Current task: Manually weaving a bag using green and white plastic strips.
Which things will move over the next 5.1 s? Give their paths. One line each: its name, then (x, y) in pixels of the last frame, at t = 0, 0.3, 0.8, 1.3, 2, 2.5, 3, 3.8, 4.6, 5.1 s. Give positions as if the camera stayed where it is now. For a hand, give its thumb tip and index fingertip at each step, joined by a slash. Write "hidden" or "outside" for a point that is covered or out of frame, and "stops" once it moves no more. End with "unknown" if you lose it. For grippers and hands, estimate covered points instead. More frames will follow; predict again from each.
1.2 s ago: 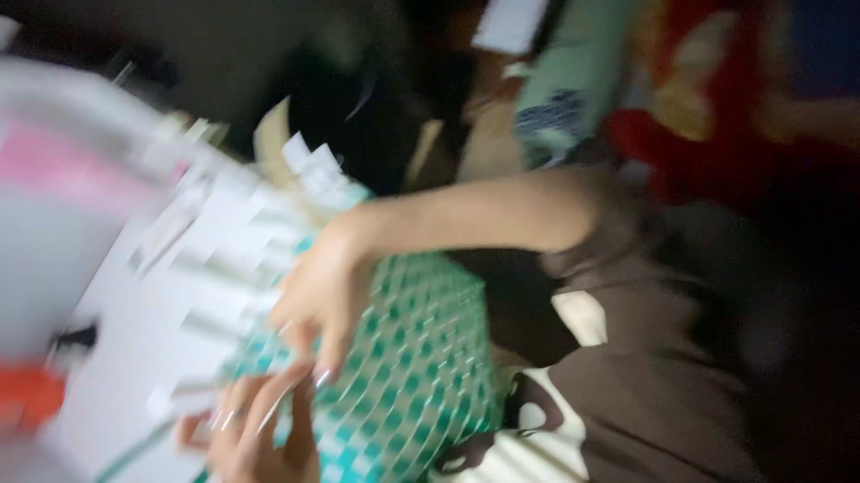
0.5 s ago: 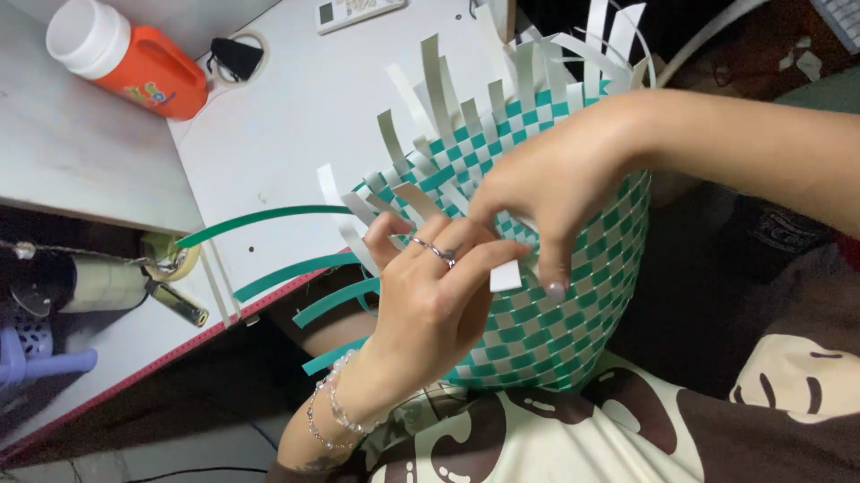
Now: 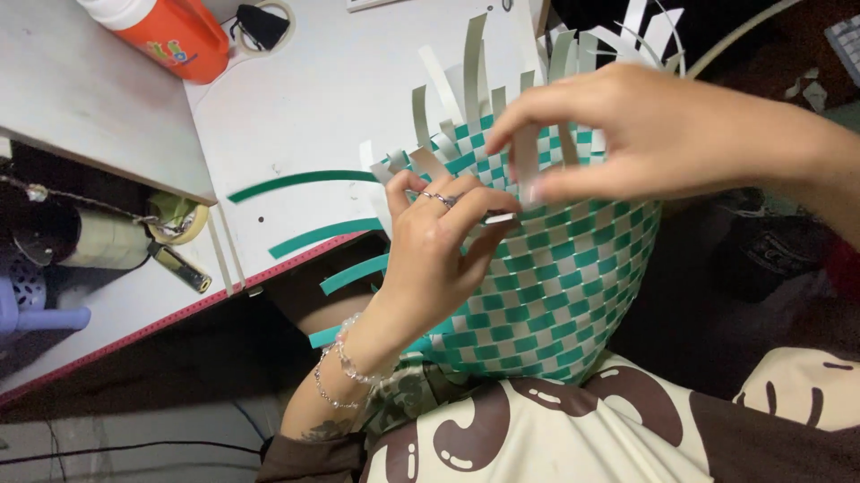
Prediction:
green and white woven bag: (531, 248) (507, 248) (517, 244) (508, 241) (539, 244) (554, 240) (539, 207) (417, 28) (352, 106) (360, 126)
left hand: (505, 210)/(515, 212) (409, 190)/(361, 136) (375, 229)/(375, 228) (374, 232)/(376, 224) (429, 271)/(447, 267) (477, 373)/(471, 336) (412, 376)/(422, 371) (151, 235)/(189, 236) (342, 242)/(325, 213) (390, 255)/(322, 217)
right hand: (539, 200)/(495, 157) (544, 165)/(524, 148) (558, 126)/(559, 136) (479, 281)/(471, 285) (457, 320)/(477, 310) (558, 331)/(543, 322) (677, 234)/(677, 209) (466, 121)/(442, 109) (399, 248)/(378, 244) (374, 253)/(348, 229)

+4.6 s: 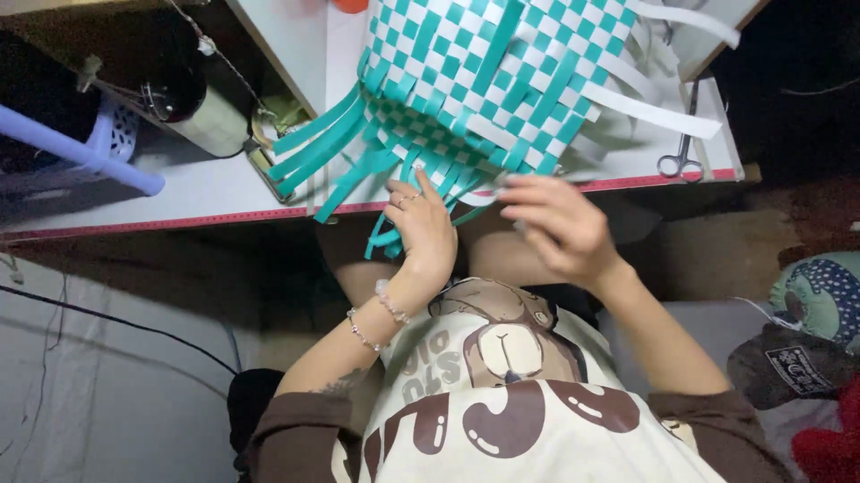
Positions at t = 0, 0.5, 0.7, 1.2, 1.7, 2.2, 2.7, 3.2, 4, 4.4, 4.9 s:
green and white woven bag: (490, 81) (493, 101) (500, 98) (503, 73) (502, 80) (489, 62) (497, 59) (495, 71) (450, 63) (427, 54) (469, 53)
left hand: (425, 204)/(419, 172) (459, 234)/(417, 174) (479, 230)/(430, 159) (463, 188)/(451, 151) (490, 243)/(453, 159) (509, 249)/(456, 158) (511, 251)/(462, 164) (500, 252)/(447, 225) (493, 242)/(486, 186) (449, 194)/(468, 182) (490, 202)/(499, 175)
right hand: (515, 223)/(498, 213) (460, 224)/(446, 193) (482, 202)/(458, 174) (473, 178)/(465, 154) (479, 168)/(468, 146) (475, 151)/(472, 135) (476, 138)/(474, 133) (480, 143)/(475, 139) (464, 145)/(464, 146) (453, 142)/(449, 135) (487, 144)/(478, 140)

